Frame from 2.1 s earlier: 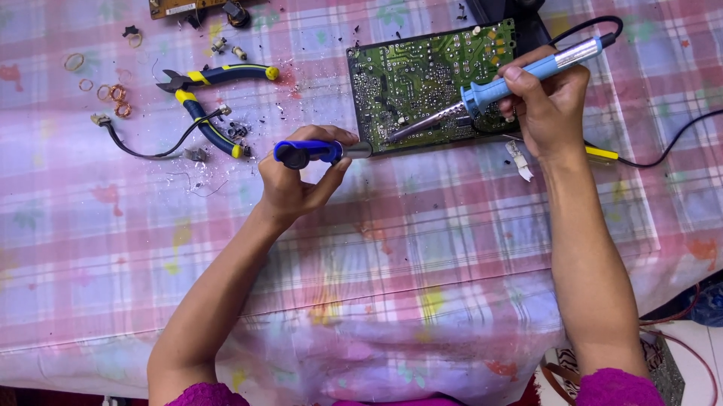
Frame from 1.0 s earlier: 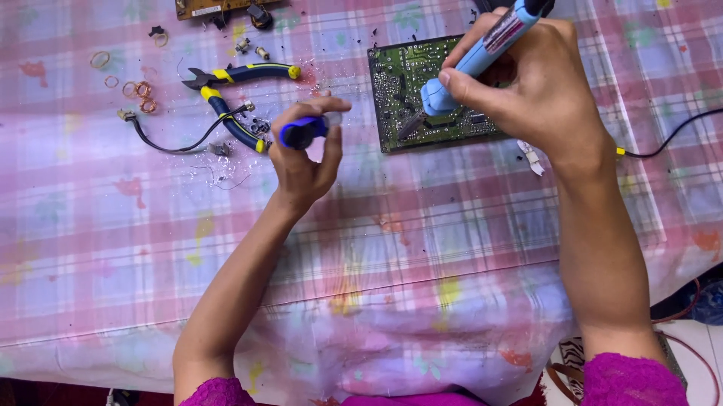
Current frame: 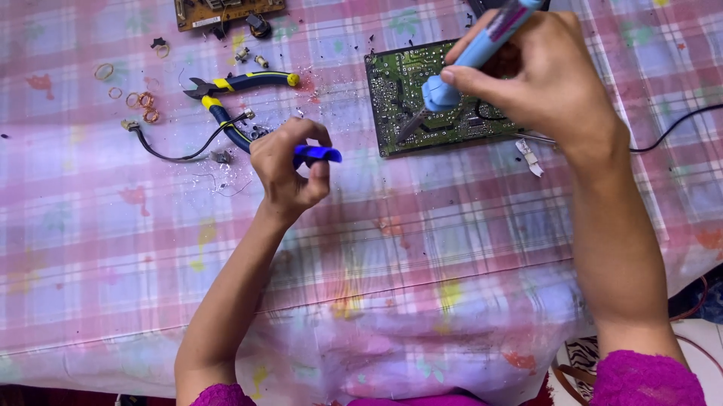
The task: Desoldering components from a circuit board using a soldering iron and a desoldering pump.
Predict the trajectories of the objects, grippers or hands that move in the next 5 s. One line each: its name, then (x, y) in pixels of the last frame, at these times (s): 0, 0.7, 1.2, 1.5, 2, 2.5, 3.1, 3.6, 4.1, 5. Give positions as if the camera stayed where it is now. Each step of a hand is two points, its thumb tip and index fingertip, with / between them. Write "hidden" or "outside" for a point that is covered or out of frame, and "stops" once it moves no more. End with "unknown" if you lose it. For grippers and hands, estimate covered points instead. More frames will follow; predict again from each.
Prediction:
light blue soldering iron: (461, 71) (500, 81) (509, 106) (508, 106) (509, 109) (516, 108) (519, 102) (542, 96) (616, 64) (565, 93)
blue desoldering pump: (303, 151) (335, 132) (340, 136) (339, 135) (347, 140) (348, 142) (386, 140) (368, 135) (372, 136) (360, 139)
green circuit board: (445, 97) (445, 97) (445, 97) (445, 97) (445, 97) (448, 90) (458, 77) (456, 85) stops
left hand: (321, 155)/(323, 138) (353, 139)/(343, 105) (362, 149)/(341, 122) (362, 147)/(339, 121) (367, 150)/(347, 126) (371, 158)/(349, 130) (407, 146)/(400, 126) (390, 146)/(377, 124) (394, 147)/(384, 124) (384, 153)/(369, 129)
right hand: (443, 72)/(450, 60) (491, 76)/(497, 69) (515, 89)/(515, 95) (519, 88)/(518, 99) (520, 90)/(522, 101) (528, 87)/(533, 100) (532, 85)/(536, 96) (565, 77)/(558, 83) (625, 74)/(639, 60) (597, 80)/(597, 89)

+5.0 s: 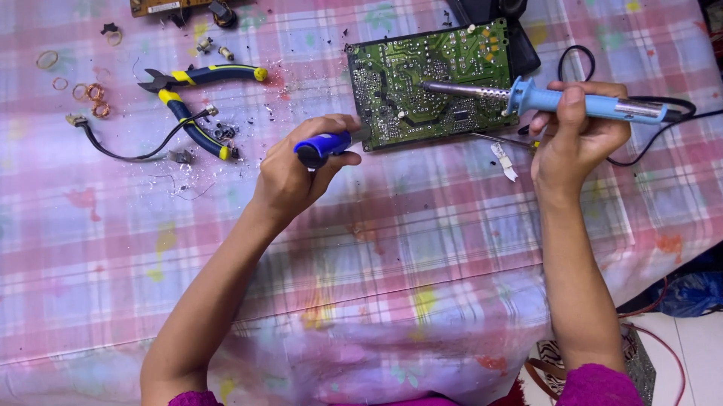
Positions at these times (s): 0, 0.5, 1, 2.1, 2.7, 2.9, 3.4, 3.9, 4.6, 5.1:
light blue soldering iron: (542, 99) (504, 118) (505, 115) (500, 138) (503, 130) (502, 130) (495, 159) (497, 157) stops
right hand: (574, 87)/(574, 96) (529, 99)/(528, 110) (532, 96)/(532, 107) (523, 125)/(529, 134) (523, 112)/(537, 128) (522, 110)/(535, 128) (510, 152)/(522, 157) (514, 149)/(515, 153) (520, 142)/(519, 150) (524, 142)/(524, 152)

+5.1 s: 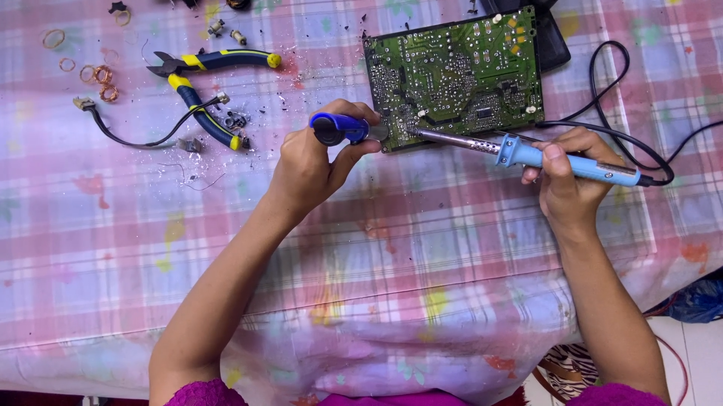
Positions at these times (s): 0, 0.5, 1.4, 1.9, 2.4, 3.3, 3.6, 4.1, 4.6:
light blue soldering iron: (525, 155) (524, 155) (504, 187) (506, 185) (507, 184) (484, 126) (472, 93) (525, 152) (529, 151)
left hand: (374, 144)/(357, 120) (376, 144)/(360, 124) (379, 142)/(361, 117) (388, 139)/(367, 116) (388, 141)/(366, 117) (373, 142)/(355, 115) stops
right hand: (550, 144)/(550, 154) (550, 148)/(547, 153) (508, 196)/(522, 193) (513, 192)/(520, 188) (517, 190)/(524, 186) (448, 137)/(467, 125) (435, 102)/(454, 96) (536, 139)/(545, 141) (544, 149)/(551, 147)

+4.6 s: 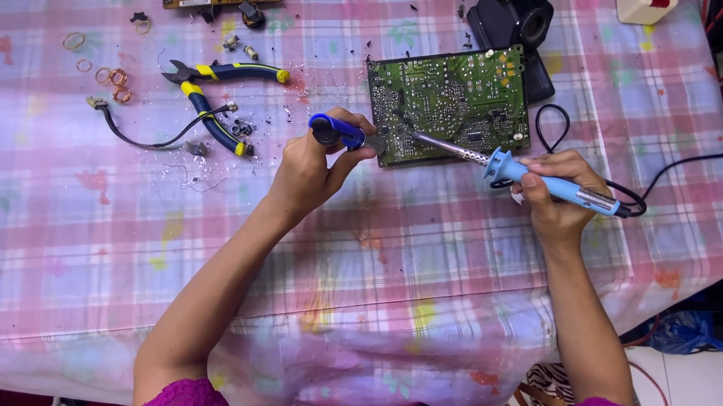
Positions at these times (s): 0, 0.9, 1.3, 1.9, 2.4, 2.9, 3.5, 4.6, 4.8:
light blue soldering iron: (515, 171) (501, 181) (482, 201) (491, 192) (491, 192) (500, 184) (510, 166) (506, 170) (509, 149)
right hand: (529, 170)/(535, 169) (514, 179)/(522, 183) (484, 216)/(491, 211) (495, 203)/(507, 200) (492, 200)/(504, 197) (507, 181)/(514, 183) (526, 149)/(531, 164) (519, 159)/(523, 169) (516, 134)/(519, 140)

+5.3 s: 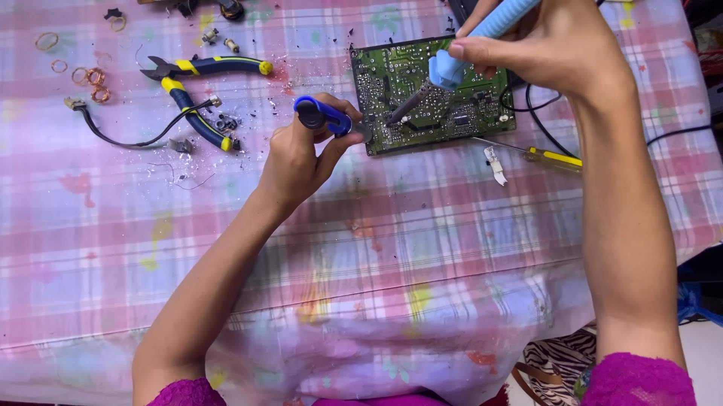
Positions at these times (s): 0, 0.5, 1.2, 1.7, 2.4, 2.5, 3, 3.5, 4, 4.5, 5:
light blue soldering iron: (465, 51) (469, 60) (463, 62) (463, 53) (464, 61) (463, 61) (447, 68) (450, 74) (470, 71) (500, 118) (507, 128)
blue desoldering pump: (329, 117) (329, 116) (330, 117) (331, 118) (308, 136) (295, 122) (294, 144) (318, 127) (349, 137) (331, 124) (336, 126)
left hand: (357, 136)/(338, 109) (358, 134)/(340, 112) (359, 136)/(340, 114) (360, 137)/(341, 116) (341, 140)/(318, 125) (328, 123)/(306, 106) (301, 174)/(302, 154) (324, 132)/(303, 132) (363, 144)/(359, 121) (358, 136)/(330, 113) (361, 140)/(336, 116)
right hand: (451, 48)/(462, 43) (456, 68)/(464, 56) (451, 73)/(459, 58) (448, 56)/(460, 42) (446, 65)/(460, 54) (445, 65)/(460, 56) (420, 77)/(439, 67) (427, 84)/(444, 71) (453, 64)/(470, 63) (495, 105)/(510, 109) (510, 112)/(523, 120)

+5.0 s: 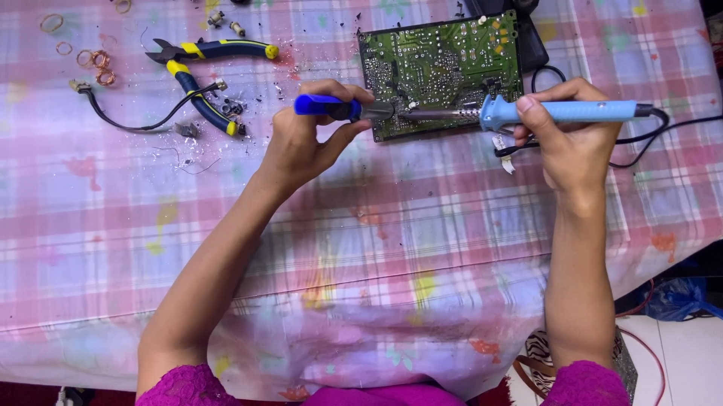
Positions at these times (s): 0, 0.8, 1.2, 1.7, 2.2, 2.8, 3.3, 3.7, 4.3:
light blue soldering iron: (517, 113) (522, 111) (514, 103) (513, 100) (498, 143) (459, 181) (456, 183) (450, 187) (464, 183)
blue desoldering pump: (343, 108) (345, 110) (345, 111) (349, 113) (350, 112) (351, 112) (350, 111) (348, 110) (259, 81)
left hand: (368, 124)/(343, 98) (368, 122)/(356, 100) (368, 122)/(357, 101) (370, 123)/(359, 100) (372, 121)/(361, 99) (373, 122)/(362, 99) (371, 122)/(360, 97) (373, 123)/(362, 99) (282, 81)/(278, 68)
right hand: (521, 96)/(534, 104) (532, 93)/(543, 104) (528, 87)/(535, 95) (530, 80)/(539, 93) (508, 138)/(515, 140) (454, 191)/(463, 188) (452, 195)/(459, 190) (446, 206)/(450, 199) (460, 198)/(464, 197)

